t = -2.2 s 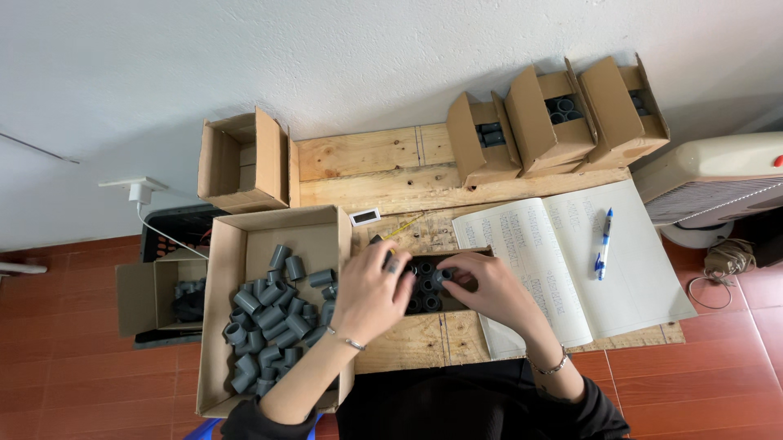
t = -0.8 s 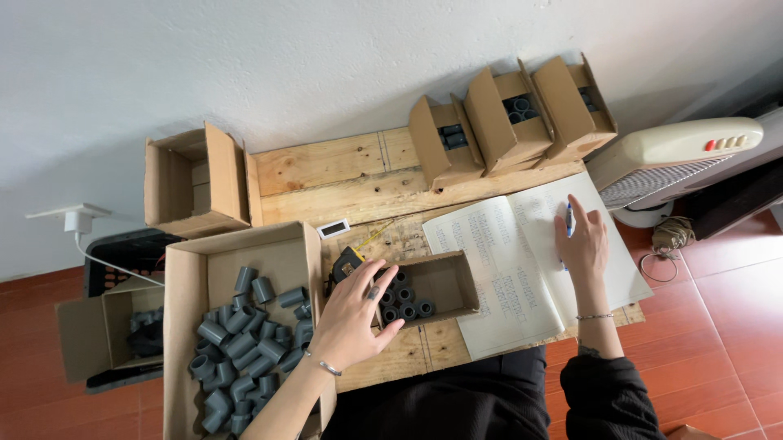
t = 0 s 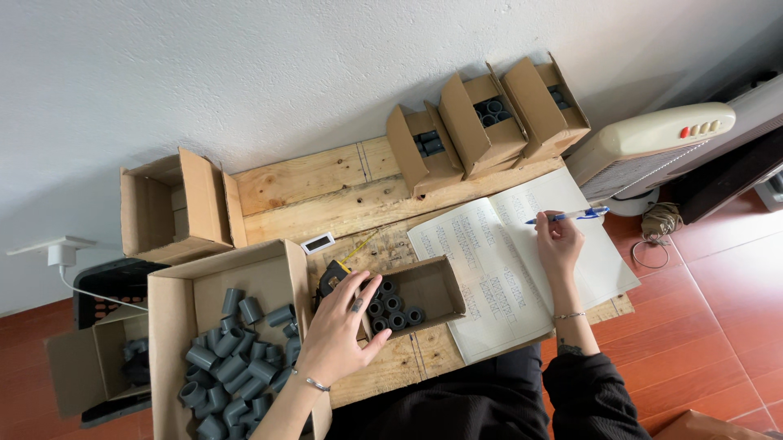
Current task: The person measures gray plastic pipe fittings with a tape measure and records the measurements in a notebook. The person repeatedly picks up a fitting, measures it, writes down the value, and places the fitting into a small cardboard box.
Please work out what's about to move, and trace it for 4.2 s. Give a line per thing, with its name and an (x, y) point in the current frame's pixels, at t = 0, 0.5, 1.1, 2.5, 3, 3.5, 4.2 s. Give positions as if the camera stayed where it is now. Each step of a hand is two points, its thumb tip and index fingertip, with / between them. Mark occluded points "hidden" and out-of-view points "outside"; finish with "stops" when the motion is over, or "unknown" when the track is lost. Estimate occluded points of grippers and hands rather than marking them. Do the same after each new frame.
blue and white pen: (568, 216) (571, 214) (551, 235) stops
black and yellow tape measure: (334, 276) (334, 276) (334, 276) (334, 276) (334, 276) (338, 266) (358, 293)
gray plastic pipe fitting: (291, 330) (291, 330) (291, 330) (293, 328) (357, 306) (402, 260) (413, 250)
left hand: (389, 329)/(380, 276) (389, 328)/(379, 276) (389, 329)/(380, 277) (303, 336)/(292, 325) (363, 311)/(361, 290) (341, 297)/(347, 266) (379, 318)/(359, 257)
right hand: (543, 214)/(540, 216) (545, 212)/(544, 214) (573, 233)/(553, 215) (437, 265)/(418, 268) (365, 311)/(355, 279) (398, 268)/(401, 246) (415, 256)/(413, 236)

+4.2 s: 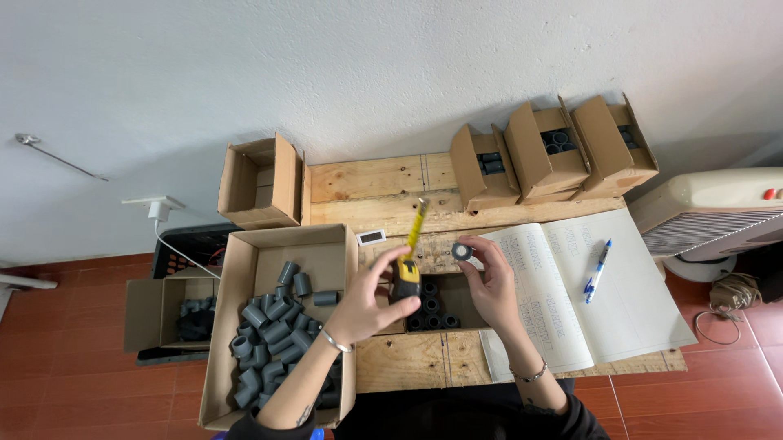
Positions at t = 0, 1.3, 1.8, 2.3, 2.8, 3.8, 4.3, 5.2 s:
black and yellow tape measure: (406, 280) (418, 309) stops
left hand: (422, 304)/(412, 249) (425, 333)/(434, 283) (426, 333)/(435, 284) (426, 333)/(435, 284) (427, 333)/(434, 281) stops

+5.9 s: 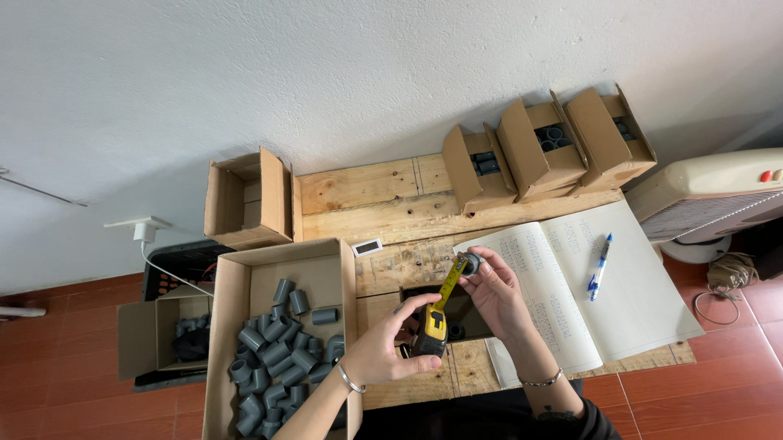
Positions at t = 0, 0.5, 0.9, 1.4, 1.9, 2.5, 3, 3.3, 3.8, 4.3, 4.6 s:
right hand: (482, 266)/(471, 252) (476, 270)/(475, 252) (465, 276)/(472, 255) stops

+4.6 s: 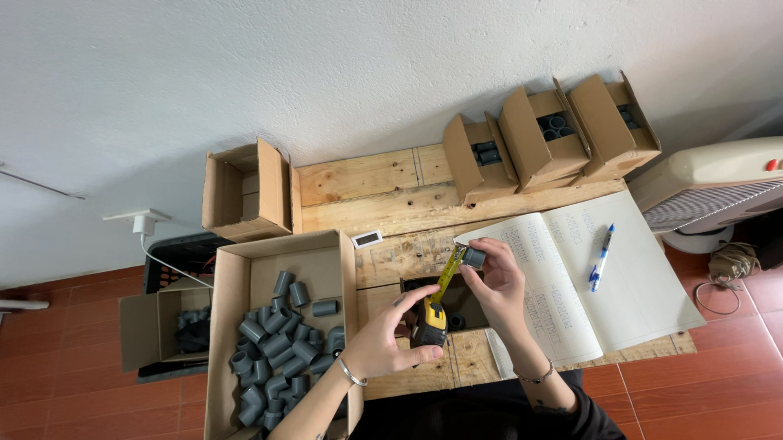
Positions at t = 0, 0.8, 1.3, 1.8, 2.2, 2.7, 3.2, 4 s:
black and yellow tape measure: (429, 324) (375, 271) (386, 287) (376, 283) stops
gray plastic pipe fitting: (473, 257) (470, 253) (451, 291) (453, 299) (453, 299) stops
left hand: (442, 351)/(441, 289) (388, 289)/(378, 247) (397, 313)/(391, 274) (401, 290)/(405, 275) (421, 319)/(417, 290) (422, 327)/(418, 293) (422, 328)/(418, 295) (427, 328)/(422, 282)
right hand: (463, 266)/(471, 245) (468, 265)/(481, 245) (457, 295)/(448, 278) (453, 300)/(465, 294) (456, 305)/(453, 294) (457, 307)/(456, 302) (453, 309)/(452, 300) (610, 249)/(607, 225)

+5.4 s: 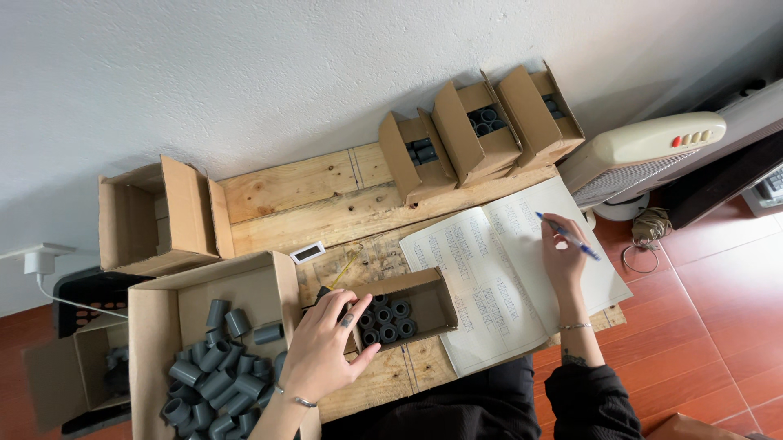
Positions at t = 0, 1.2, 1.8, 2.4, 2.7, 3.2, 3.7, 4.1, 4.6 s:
blue and white pen: (568, 236) (539, 245) stops
black and yellow tape measure: (325, 297) (325, 297) (325, 297) (325, 297) (330, 301) (326, 284) (370, 341) (368, 346) (367, 348)
gray plastic pipe fitting: hidden hidden hidden (348, 310) (394, 265) (394, 266) (401, 257) (396, 260) (394, 260)
left hand: (377, 343)/(369, 297) (256, 340)/(254, 332) (267, 374)/(256, 362) (349, 319)/(333, 305) (336, 301)/(331, 297) (333, 314)/(327, 267) (381, 373)/(376, 298) (374, 375)/(375, 297) (372, 376)/(374, 294)
right hand: (546, 223)/(544, 216) (476, 255)/(460, 247) (433, 275)/(415, 277) (346, 323)/(339, 295) (388, 278)/(389, 255) (388, 277)/(392, 256) (397, 268)/(403, 245) (397, 269)/(392, 249) (397, 270)/(390, 250)

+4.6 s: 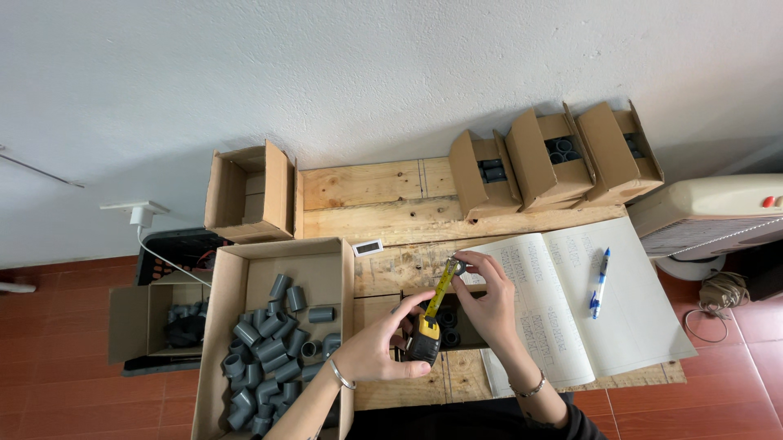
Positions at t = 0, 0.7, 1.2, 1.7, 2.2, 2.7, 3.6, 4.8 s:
right hand: (457, 277)/(455, 257) (455, 275)/(454, 256) (456, 276)/(459, 251) (456, 276)/(456, 254) (457, 275)/(456, 253) (467, 270)/(471, 259) (475, 267)/(462, 264) (459, 278)/(469, 257)

